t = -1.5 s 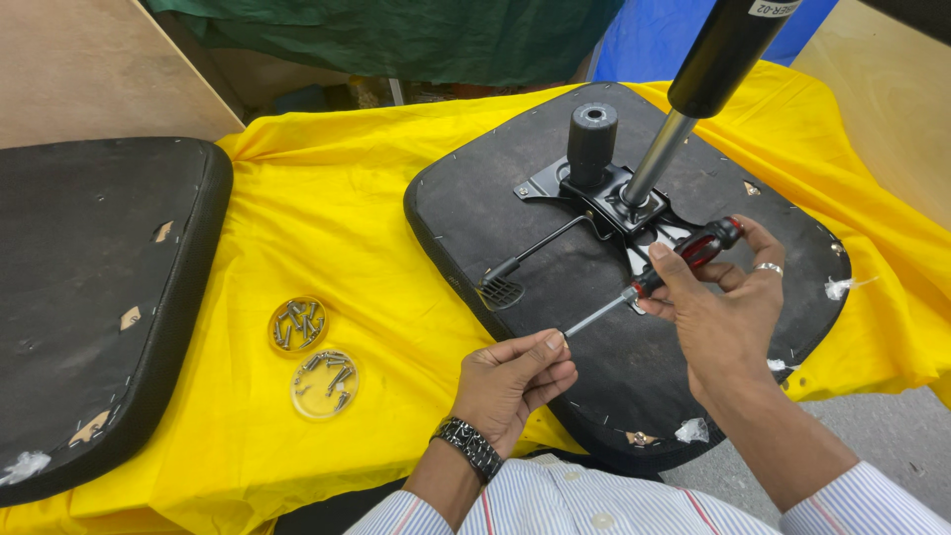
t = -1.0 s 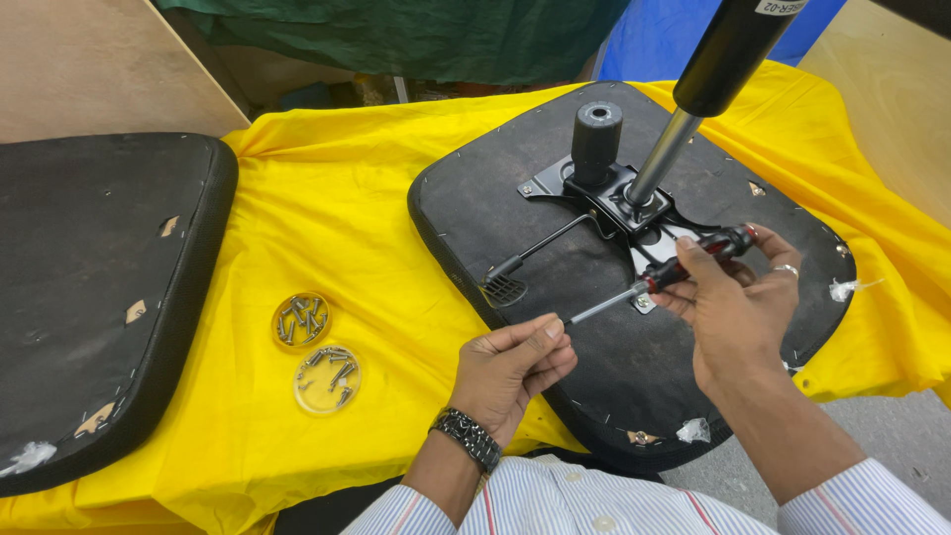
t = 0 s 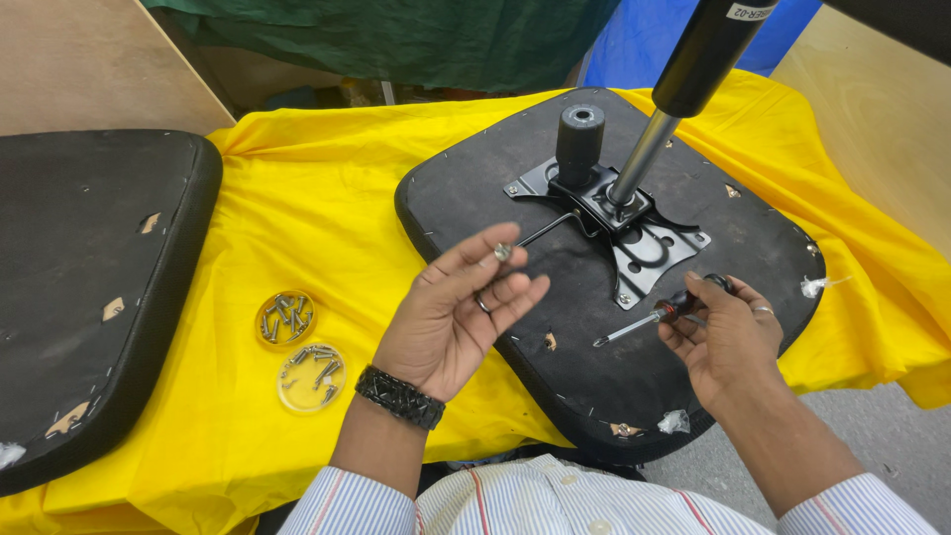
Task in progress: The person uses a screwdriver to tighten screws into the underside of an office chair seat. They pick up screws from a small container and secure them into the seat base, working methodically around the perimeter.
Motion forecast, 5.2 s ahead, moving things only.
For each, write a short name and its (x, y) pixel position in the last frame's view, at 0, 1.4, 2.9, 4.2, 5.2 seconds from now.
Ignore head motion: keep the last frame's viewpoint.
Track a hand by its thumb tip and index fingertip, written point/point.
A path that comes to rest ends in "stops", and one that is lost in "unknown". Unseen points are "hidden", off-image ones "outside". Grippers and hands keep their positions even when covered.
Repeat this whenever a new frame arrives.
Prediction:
red and black screwdriver: (666, 311) (668, 313) (675, 317) (584, 277) (567, 270)
small silver screw: (502, 253) (523, 341) (552, 340) stops
left hand: (488, 264)/(511, 237) (536, 354)/(537, 350) (554, 347)/(551, 333) stops
right hand: (691, 277)/(714, 280) (694, 286)/(753, 275) (703, 289)/(762, 277) (571, 279)/(606, 211) (552, 284)/(574, 219)

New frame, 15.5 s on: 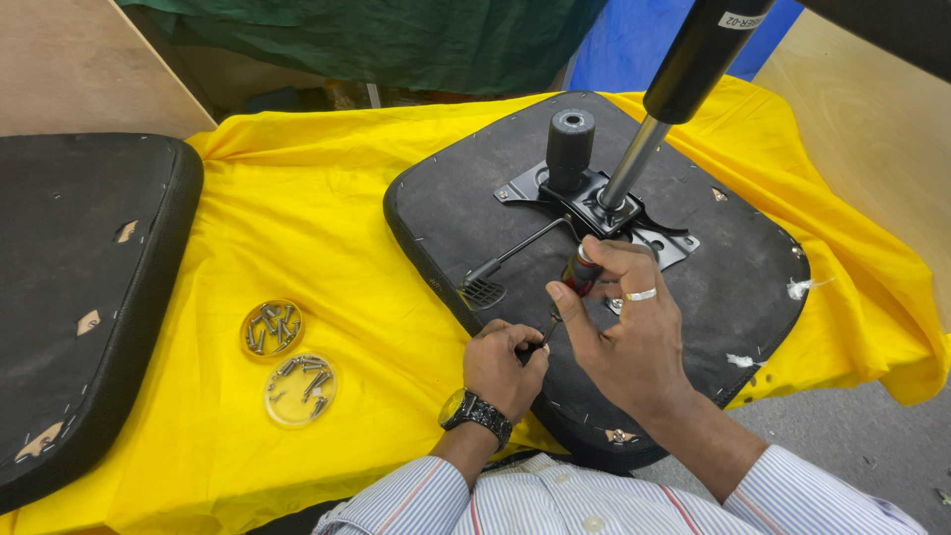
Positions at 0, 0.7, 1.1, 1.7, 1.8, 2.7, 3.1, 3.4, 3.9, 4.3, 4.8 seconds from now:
left hand: (543, 351)/(539, 338) (543, 351)/(539, 338) (543, 352)/(539, 340) (544, 353)/(540, 340) (543, 353)/(541, 341) (537, 351)/(538, 337) (529, 353)/(536, 337) stops

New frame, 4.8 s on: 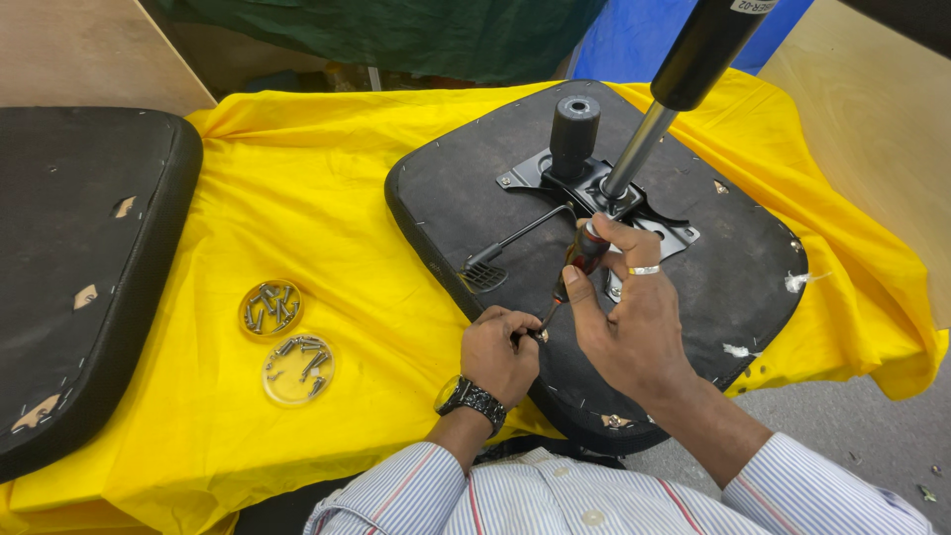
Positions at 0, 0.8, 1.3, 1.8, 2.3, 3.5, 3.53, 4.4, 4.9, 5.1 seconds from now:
red and black screwdriver: (574, 267) (569, 275) (572, 270) (577, 275) (581, 279) (554, 271) (557, 269) (557, 255) (553, 259) (565, 265)
left hand: (525, 338)/(535, 325) (527, 338)/(536, 326) (528, 339)/(537, 326) (537, 342)/(539, 328) stops
right hand: (565, 272)/(596, 226) (553, 282)/(586, 235) (559, 277)/(595, 231) (566, 279)/(604, 235) (567, 285)/(602, 240) (537, 277)/(558, 226) (537, 276)/(559, 225) (543, 263)/(557, 204) (540, 266)/(557, 211) (546, 269)/(570, 219)

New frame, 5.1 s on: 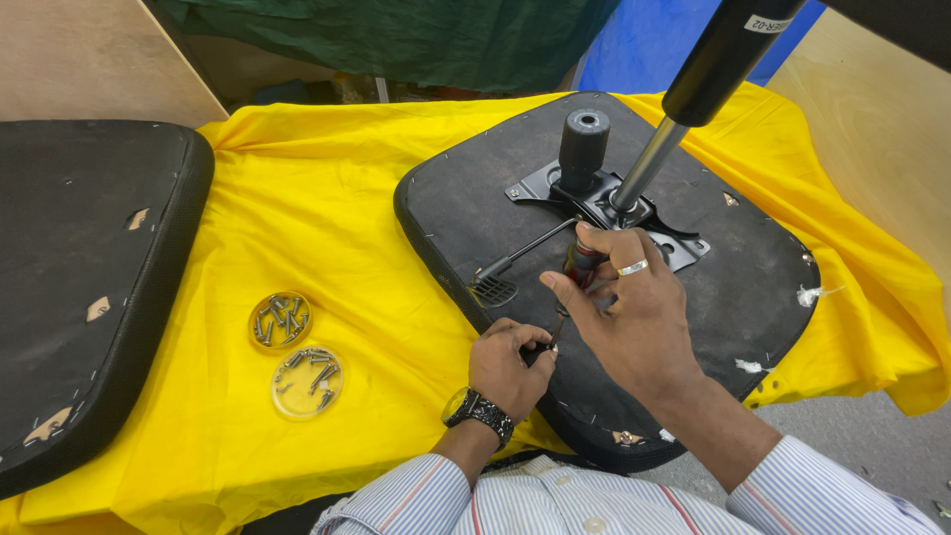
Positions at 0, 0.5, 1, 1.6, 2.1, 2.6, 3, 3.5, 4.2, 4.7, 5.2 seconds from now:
red and black screwdriver: (574, 276) (574, 272) (586, 283) (587, 283) (589, 282) (589, 281) (585, 282) (586, 278) (593, 284) (632, 287) (654, 293)
right hand: (554, 280)/(578, 230) (563, 281)/(589, 222) (575, 289)/(611, 241) (576, 292)/(613, 244) (583, 288)/(619, 241) (577, 283)/(614, 235) (568, 283)/(607, 240) (573, 279)/(612, 233) (582, 284)/(624, 241) (643, 263)/(699, 229) (663, 269)/(719, 241)

